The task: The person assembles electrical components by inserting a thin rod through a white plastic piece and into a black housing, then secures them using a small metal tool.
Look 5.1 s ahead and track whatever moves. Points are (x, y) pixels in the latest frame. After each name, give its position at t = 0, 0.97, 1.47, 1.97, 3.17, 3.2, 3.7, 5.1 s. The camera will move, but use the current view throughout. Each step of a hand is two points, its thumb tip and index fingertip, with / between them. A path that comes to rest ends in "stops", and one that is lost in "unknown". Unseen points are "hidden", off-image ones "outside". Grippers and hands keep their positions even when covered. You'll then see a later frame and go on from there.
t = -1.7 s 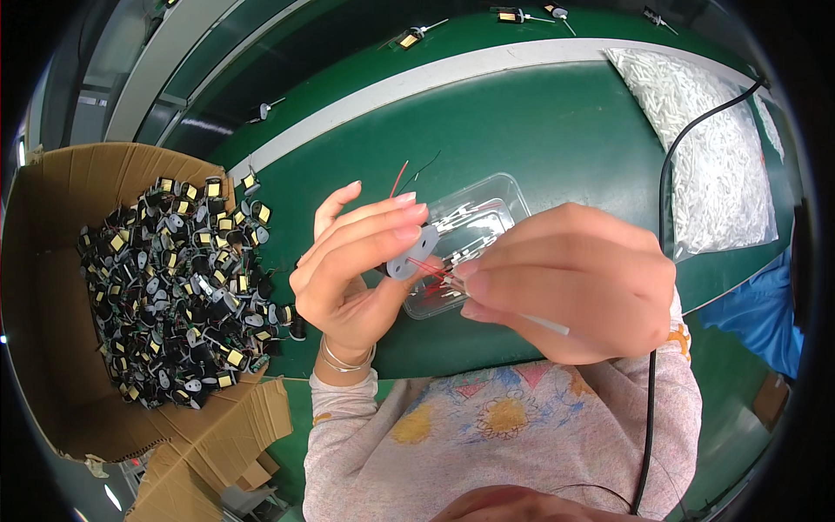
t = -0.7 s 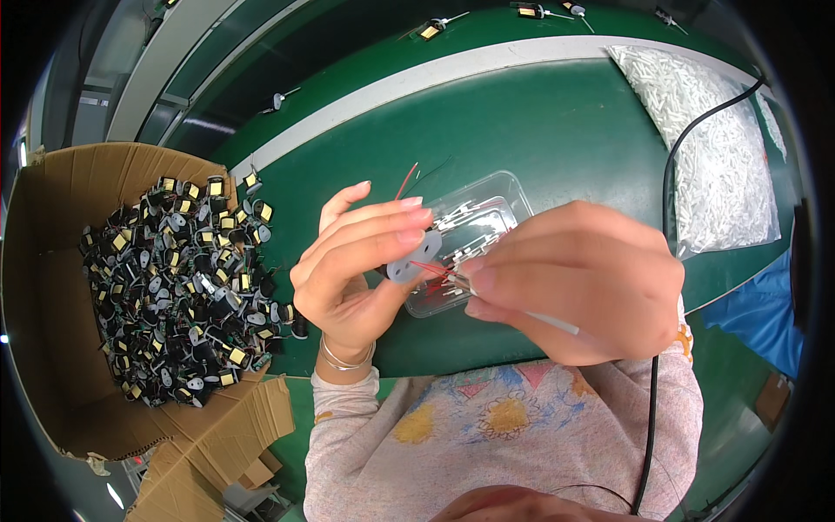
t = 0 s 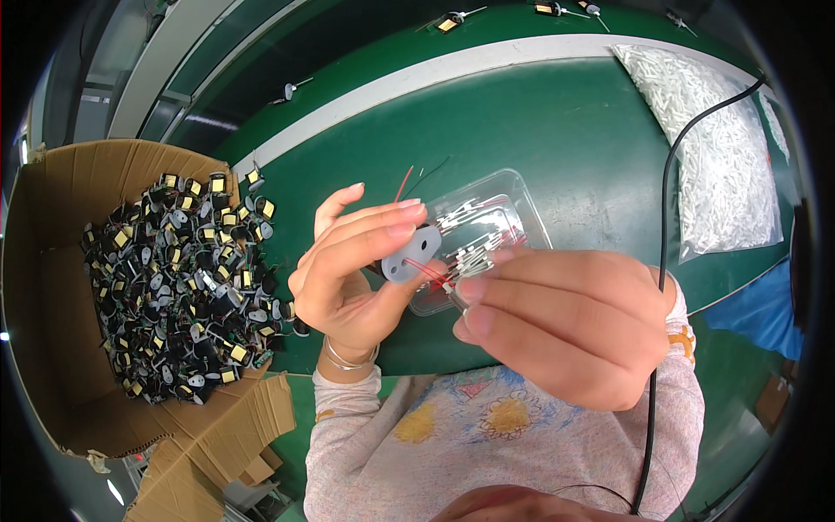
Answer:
black housing with grey oval cap: (407, 254) (419, 255) (421, 261) (379, 163) (314, 81) stops
thin white rod with red wires: (467, 311) (440, 253) (436, 262) (395, 143) (335, 71) stops
black housing with grey oval cap: hidden (312, 261) (312, 261) (312, 261) (317, 234) (312, 230) (347, 212) (431, 241)
left hand: (442, 252)/(396, 226) (441, 266)/(407, 250) (444, 266)/(412, 251) (374, 162)/(361, 155) (322, 236)/(310, 221) (320, 231)/(307, 217) (387, 221)/(348, 189) (452, 277)/(448, 225)
right hand: (471, 311)/(490, 298) (502, 255)/(466, 235) (482, 242)/(455, 245) (405, 121)/(387, 126) (473, 220)/(464, 213) (474, 221)/(465, 214) (479, 223)/(470, 212) (535, 158)/(542, 118)

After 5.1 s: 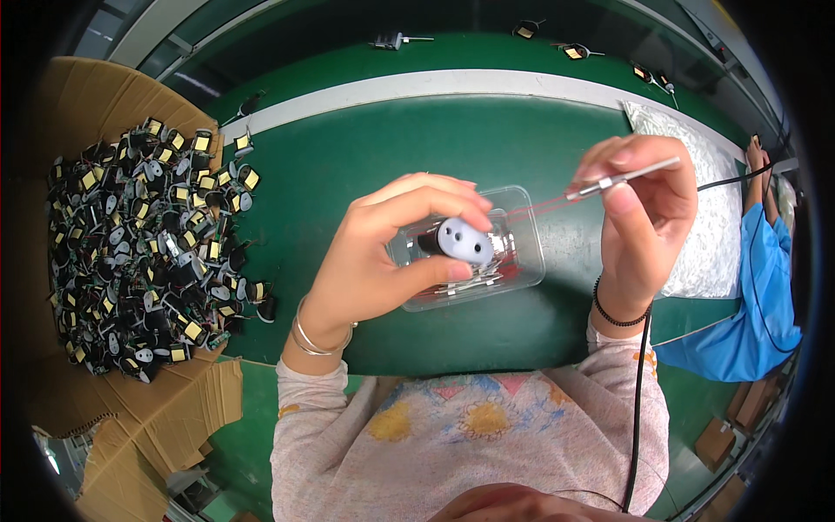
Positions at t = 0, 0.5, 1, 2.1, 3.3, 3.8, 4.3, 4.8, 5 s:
black housing with grey oval cap: (457, 241) (479, 240) (482, 234) hidden (470, 248) (463, 243) (413, 200) (439, 34) (418, 25)
thin white rod with red wires: (621, 179) (600, 234) (586, 285) (561, 304) (513, 244) (494, 241) (466, 181) (438, 68) (430, 41)
bunch of black housings with yellow labels: hidden hidden hidden hidden hidden hidden (180, 154) (180, 154) (160, 159)
left hand: (474, 280)/(480, 229) (485, 251)/(459, 207) (477, 236)/(457, 209) unknown
right hand: (590, 189)/(606, 159) (574, 239)/(602, 215) (547, 284)/(583, 266) (524, 291)/(556, 288) (523, 246)/(526, 229) (516, 239)/(503, 232) (470, 175)/(465, 160) (468, 35)/(476, 31) (463, 52)/(476, 41)

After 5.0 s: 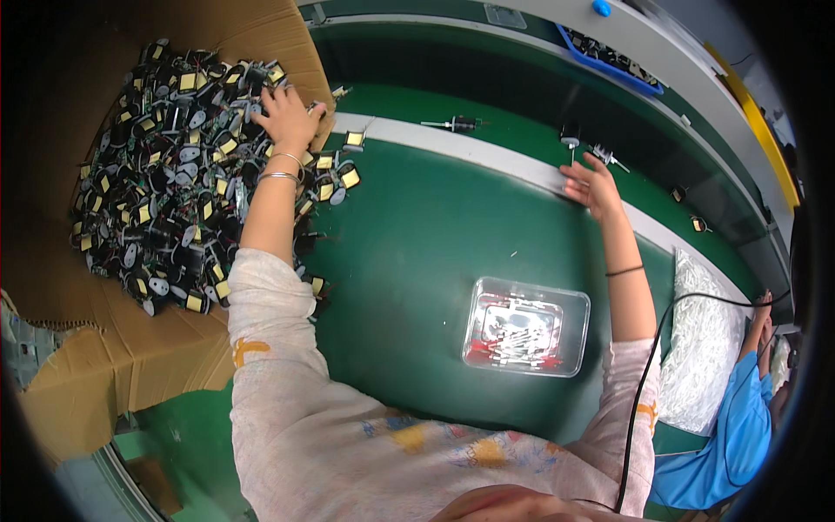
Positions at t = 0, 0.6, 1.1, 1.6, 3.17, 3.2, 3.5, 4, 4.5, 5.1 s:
bunch of black housings with yellow labels: (271, 104) (310, 136) (331, 155) (362, 177) (401, 223) (404, 223) (406, 222) (419, 239) (528, 266) (528, 266)
black housing with grey oval cap: hidden hidden hidden hidden hidden hidden hidden hidden (528, 187) (570, 210)
left hand: (321, 100)/(291, 83) (320, 106)/(295, 96) (339, 100)/(319, 91) (371, 161)/(370, 139) (403, 165)/(399, 149) (401, 156)/(398, 145) (396, 127)/(380, 111) (473, 189)/(462, 158) (529, 197)/(539, 185) (565, 218)/(579, 175)
right hand: (576, 158)/(585, 151) (347, 117)/(366, 102) (363, 92)/(376, 88) (363, 112)/(370, 126) (507, 217)/(468, 178) (514, 220)/(476, 182) (528, 217)/(513, 181) (567, 278)/(572, 245) (591, 306)/(599, 286) (537, 319)/(534, 308)

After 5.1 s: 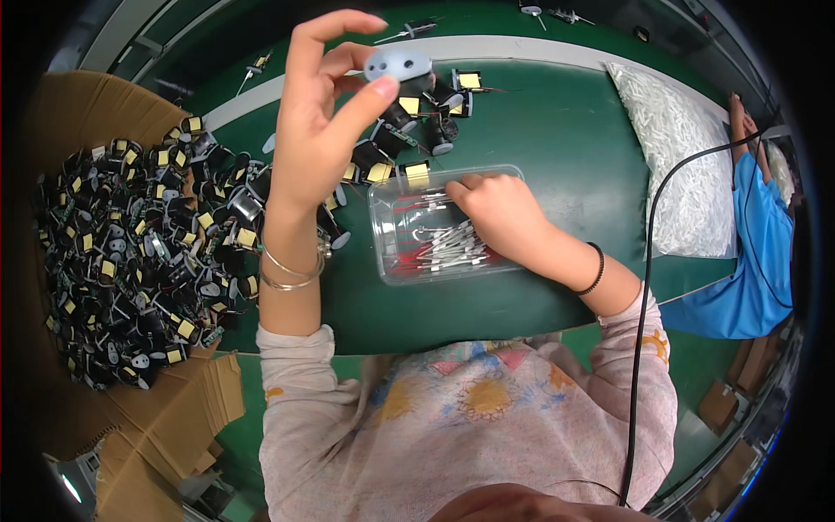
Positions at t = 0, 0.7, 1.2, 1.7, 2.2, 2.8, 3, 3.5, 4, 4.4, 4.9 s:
black housing with grey oval cap: (397, 68) (356, 134) (461, 179) (471, 185) (472, 186) (476, 191) (477, 192) (478, 194) (480, 200) (467, 195) (471, 191)
thin white rod with red wires: hidden (466, 162) (586, 104) (615, 209) (590, 247) (594, 265) (581, 270) (576, 282) (566, 281) (518, 185) (520, 178)
left hand: (394, 80)/(385, 28) (384, 153)/(367, 98) (475, 218)/(473, 154) (493, 219)/(450, 149) (489, 212)/(450, 157) (484, 209)/(452, 168) (487, 211)/(452, 169) (487, 217)/(448, 162) (487, 224)/(447, 166) (499, 235)/(447, 185) (477, 211)/(450, 183)
right hand: (474, 200)/(464, 190) (479, 169)/(476, 156) (561, 121)/(553, 94) (560, 227)/(612, 196) (542, 247)/(590, 234) (528, 258)/(584, 252) (527, 259)/(575, 253) (524, 271)/(563, 277) (520, 263)/(552, 266) (523, 199)/(533, 181) (532, 195)/(522, 181)

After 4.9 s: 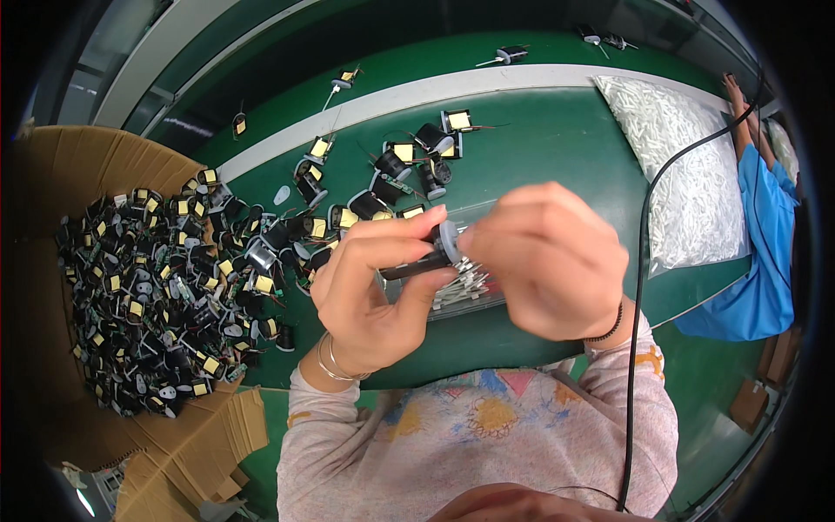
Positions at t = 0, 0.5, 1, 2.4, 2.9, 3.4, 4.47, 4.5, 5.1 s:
black housing with grey oval cap: (429, 251) (404, 182) hidden (533, 61) stops
thin white rod with red wires: (463, 239) (444, 167) (419, 51) (556, 63) stops
black housing with grey oval cap: hidden hidden hidden (401, 289) (410, 302) (372, 249) (408, 252) (409, 252) (408, 259)
thin white rod with red wires: hidden hidden hidden (473, 214) (485, 229) (579, 209) (502, 301) (500, 302) (496, 312)
left hand: (450, 261)/(419, 240) (422, 179)/(402, 159) (407, 82)/(417, 67) (427, 326)/(428, 266) (433, 334)/(438, 270) (433, 249)/(410, 206) (429, 245)/(415, 220) (429, 245)/(415, 221) (420, 248)/(410, 227)
right hand: (499, 241)/(481, 234) (459, 168)/(444, 147) (523, 122)/(523, 76) (491, 208)/(490, 188) (464, 240)/(457, 233) (547, 212)/(560, 177) (492, 295)/(498, 276) (492, 296)/(495, 278) (484, 307)/(488, 289)

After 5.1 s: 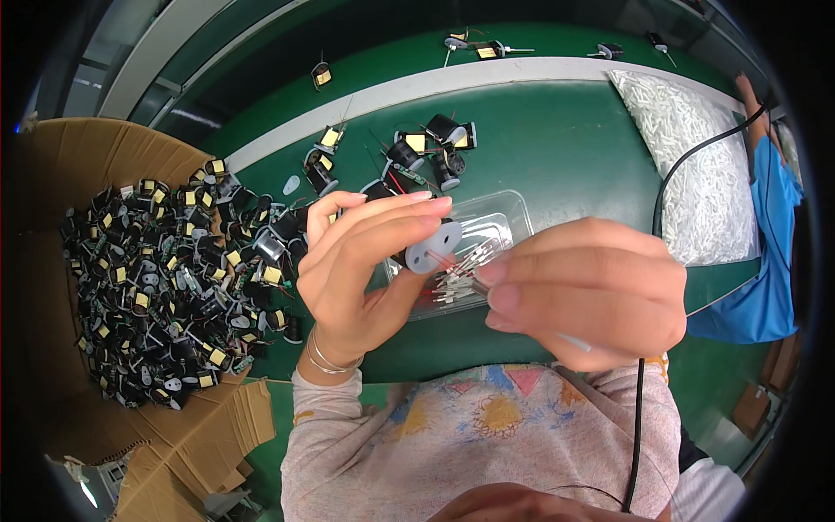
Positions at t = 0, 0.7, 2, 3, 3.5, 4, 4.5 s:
black housing with grey oval cap: (429, 247) (429, 250) (411, 256) (311, 83) (314, 90) stops
thin white rod with red wires: (514, 305) (527, 294) (464, 244) (364, 108) (334, 73) stops
black housing with grey oval cap: (444, 129) (444, 129) (444, 129) (444, 129) (435, 121) (371, 198) (439, 263)
thin white rod with red wires: hidden hidden hidden hidden (454, 230) (464, 225) (484, 216)
left hand: (436, 238)/(428, 215) (432, 237)/(427, 219) (452, 255)/(429, 237) (374, 84)/(371, 67) (436, 133)/(447, 105) (401, 209)/(394, 156) (454, 301)/(461, 243)
right hand: (503, 300)/(510, 281) (507, 291)/(513, 263) (498, 242)/(487, 230) (516, 153)/(509, 101) (489, 242)/(477, 235) (500, 234)/(495, 226) (504, 210)/(492, 187)

